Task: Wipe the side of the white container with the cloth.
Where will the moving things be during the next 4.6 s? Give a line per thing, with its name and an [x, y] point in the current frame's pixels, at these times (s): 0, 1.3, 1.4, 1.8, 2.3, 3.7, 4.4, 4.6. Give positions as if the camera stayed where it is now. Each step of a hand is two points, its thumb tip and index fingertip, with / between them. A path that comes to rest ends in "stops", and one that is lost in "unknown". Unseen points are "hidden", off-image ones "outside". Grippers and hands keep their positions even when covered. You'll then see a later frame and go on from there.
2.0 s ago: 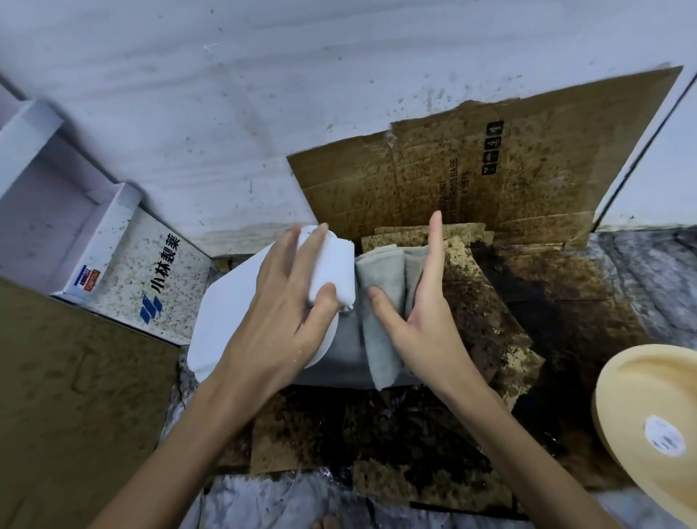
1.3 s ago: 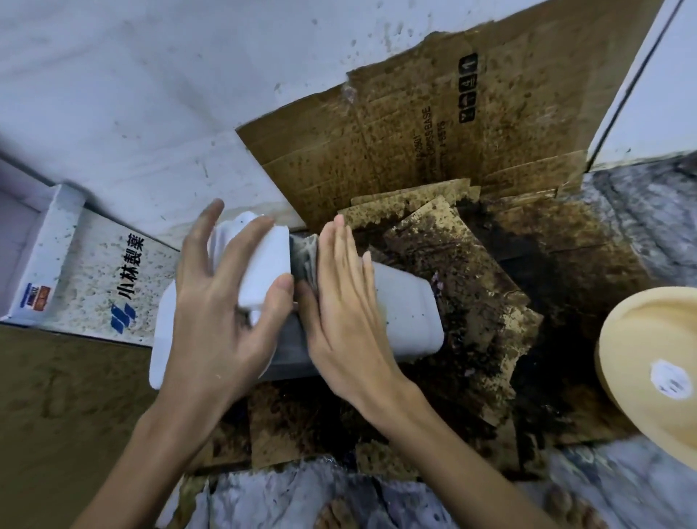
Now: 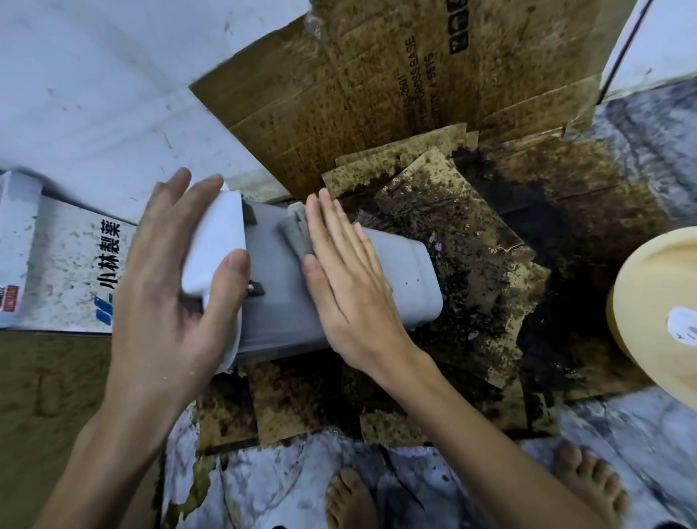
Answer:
white lidded plastic bin: [278, 281] [281, 283] [280, 281] [270, 279] [272, 283] [264, 288] [270, 281] [255, 283]
gray-green cloth: [298, 235] [398, 265] [399, 264] [271, 226] [341, 234] [275, 245] [306, 244] [251, 245]
left hand: [232, 248]/[213, 182] [215, 246]/[193, 176] [215, 246]/[193, 176] [218, 246]/[196, 177] [220, 247]/[197, 178] [228, 237]/[205, 169] [227, 233]/[209, 167] [207, 238]/[188, 173]
right hand: [312, 254]/[319, 199] [407, 246]/[415, 222] [411, 244]/[415, 220] [276, 245]/[285, 189] [350, 246]/[352, 204] [289, 262]/[292, 203] [321, 255]/[316, 209] [267, 240]/[255, 189]

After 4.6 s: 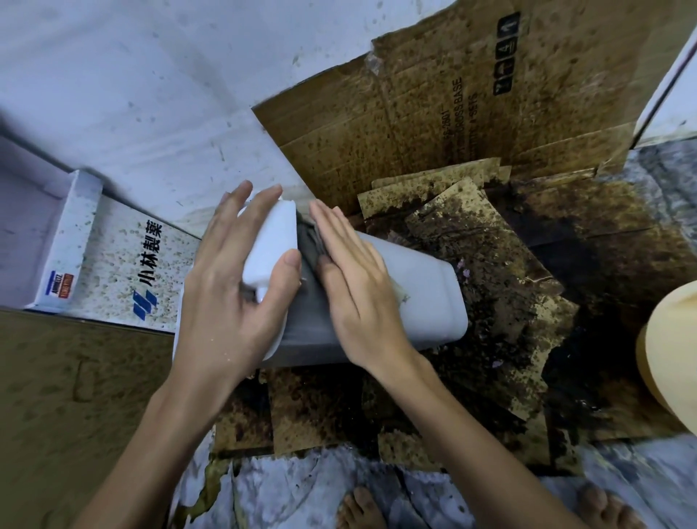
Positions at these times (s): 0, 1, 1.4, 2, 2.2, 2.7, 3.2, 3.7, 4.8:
white lidded plastic bin: [316, 292] [319, 297] [328, 295] [321, 297] [310, 299] [311, 303] [310, 309] [331, 301] [407, 297]
gray-green cloth: [313, 256] [338, 236] [438, 267] [342, 265] [345, 251] [372, 250] [371, 282] [445, 241] [605, 272]
left hand: [286, 248]/[273, 189] [294, 275]/[281, 210] [307, 268]/[294, 204] [316, 263]/[301, 197] [329, 262]/[312, 194] [355, 264]/[329, 187] [344, 250]/[321, 178] [308, 280]/[273, 222] [325, 296]/[283, 229]
right hand: [329, 254]/[320, 207] [352, 244]/[342, 210] [444, 266]/[444, 244] [357, 241]/[346, 199] [345, 241]/[338, 194] [373, 241]/[379, 204] [365, 218]/[371, 165] [399, 233]/[440, 130] [514, 290]/[521, 196]

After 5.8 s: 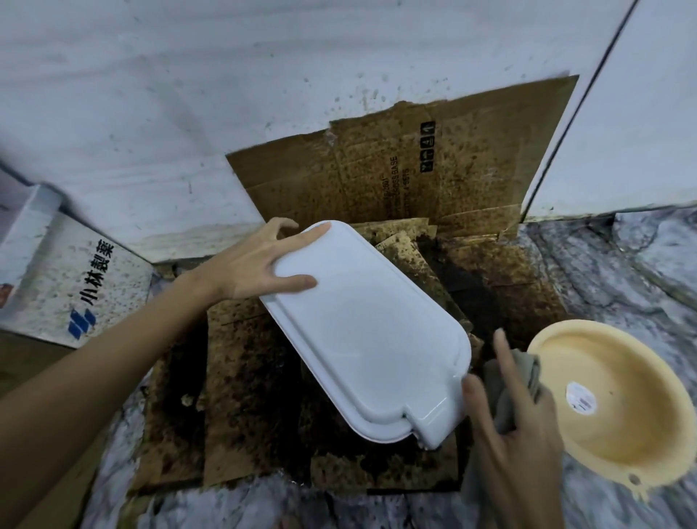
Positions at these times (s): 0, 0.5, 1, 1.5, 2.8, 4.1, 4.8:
white lidded plastic bin: [365, 330] [363, 335] [364, 332] [354, 330] [339, 335] [279, 348] [279, 346]
gray-green cloth: [507, 390] [426, 284] [425, 287] [429, 318] [403, 318] [293, 348] [307, 355]
left hand: [315, 275]/[322, 222] [344, 347]/[283, 296] [352, 333]/[306, 272] [338, 315]/[329, 250] [319, 328]/[305, 265] [231, 327]/[228, 284] [236, 328]/[230, 282]
right hand: [462, 382]/[497, 331] [392, 295]/[379, 249] [380, 312]/[374, 249] [365, 323]/[403, 256] [357, 316]/[372, 263] [293, 326]/[305, 289] [314, 337]/[324, 305]

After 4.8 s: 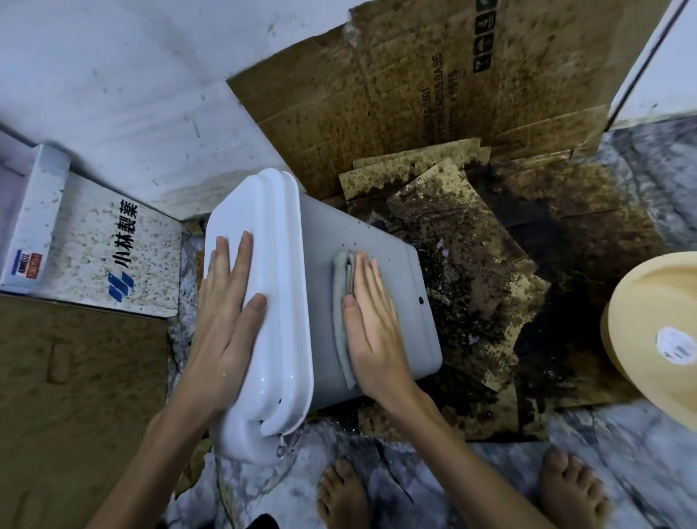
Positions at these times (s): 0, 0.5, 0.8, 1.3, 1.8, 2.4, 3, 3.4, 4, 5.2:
gray-green cloth: [344, 314] [373, 313] [325, 304] [357, 293] [384, 269] [351, 248] [380, 282] [324, 312] [386, 336] [321, 248]
right hand: [351, 294]/[360, 256] [377, 293]/[386, 261] [333, 282]/[337, 239] [361, 268]/[364, 231] [389, 250]/[396, 226] [358, 226]/[360, 200] [387, 261]/[392, 234] [333, 293]/[334, 249] [398, 320]/[398, 286] [327, 224]/[329, 188]

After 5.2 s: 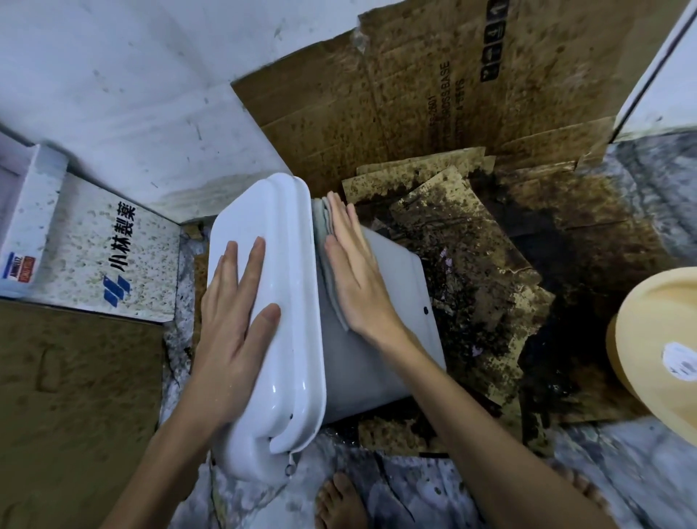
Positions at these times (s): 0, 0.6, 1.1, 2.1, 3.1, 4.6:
white lidded plastic bin: [318, 322] [321, 321] [316, 323] [311, 343] [317, 331] [338, 314]
gray-green cloth: [327, 259] [396, 281] [350, 282] [356, 413] [363, 332] [377, 198]
left hand: [270, 300]/[255, 241] [275, 300]/[260, 242] [288, 299]/[272, 237] [321, 292]/[303, 231] [327, 293]/[308, 230] [299, 329]/[255, 301]
right hand: [333, 234]/[336, 196] [398, 260]/[406, 238] [353, 268]/[357, 234] [352, 423]/[369, 346] [375, 324]/[389, 275] [366, 155]/[381, 134]

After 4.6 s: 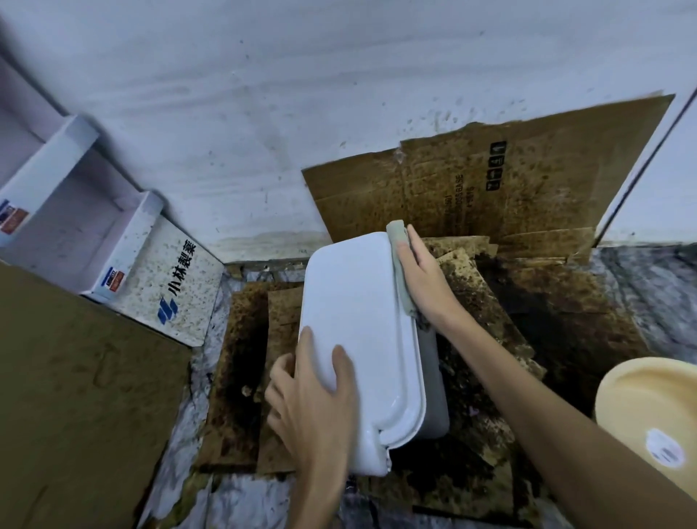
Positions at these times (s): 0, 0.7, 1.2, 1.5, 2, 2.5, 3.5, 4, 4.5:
white lidded plastic bin: [365, 344] [372, 342] [391, 342] [403, 344] [411, 345] [405, 347] [415, 321] [416, 293] [414, 287]
gray-green cloth: [402, 264] [412, 249] [427, 248] [441, 251] [475, 297] [466, 370] [479, 333] [467, 251] [463, 234]
left hand: [338, 347]/[306, 324] [396, 373]/[339, 335] [414, 377]/[348, 337] [431, 383]/[358, 336] [424, 396]/[378, 335] [422, 401]/[389, 339] [430, 340]/[398, 290] [418, 230]/[410, 214] [421, 216]/[419, 204]
right hand: [399, 234]/[409, 220] [371, 252]/[368, 221] [389, 256]/[383, 222] [406, 250]/[402, 220] [462, 274]/[463, 246] [464, 353]/[472, 309] [472, 303]/[478, 273] [474, 203]/[469, 193] [483, 205]/[481, 184]

